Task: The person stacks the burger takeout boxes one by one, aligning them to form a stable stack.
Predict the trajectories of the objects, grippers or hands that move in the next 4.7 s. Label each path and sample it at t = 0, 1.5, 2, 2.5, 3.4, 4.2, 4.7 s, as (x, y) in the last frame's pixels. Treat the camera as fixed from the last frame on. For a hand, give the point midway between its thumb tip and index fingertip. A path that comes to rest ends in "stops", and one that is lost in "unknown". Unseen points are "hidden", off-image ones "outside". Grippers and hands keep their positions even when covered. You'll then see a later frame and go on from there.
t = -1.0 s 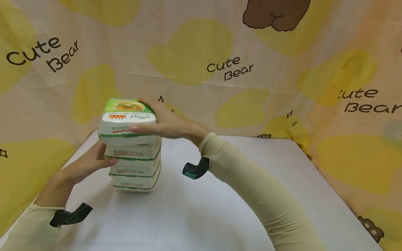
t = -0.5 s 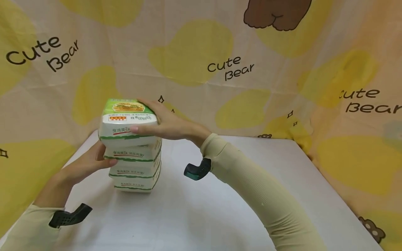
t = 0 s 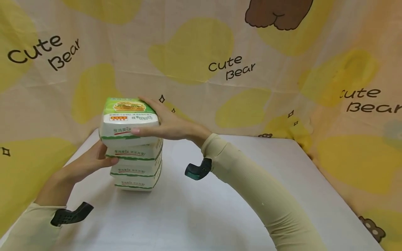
left hand: (119, 145) (120, 146) (120, 145) (118, 145) (97, 136) (104, 134) (109, 136)
right hand: (132, 112) (140, 113) (144, 110) (150, 109) (169, 111) (201, 132) (213, 137)

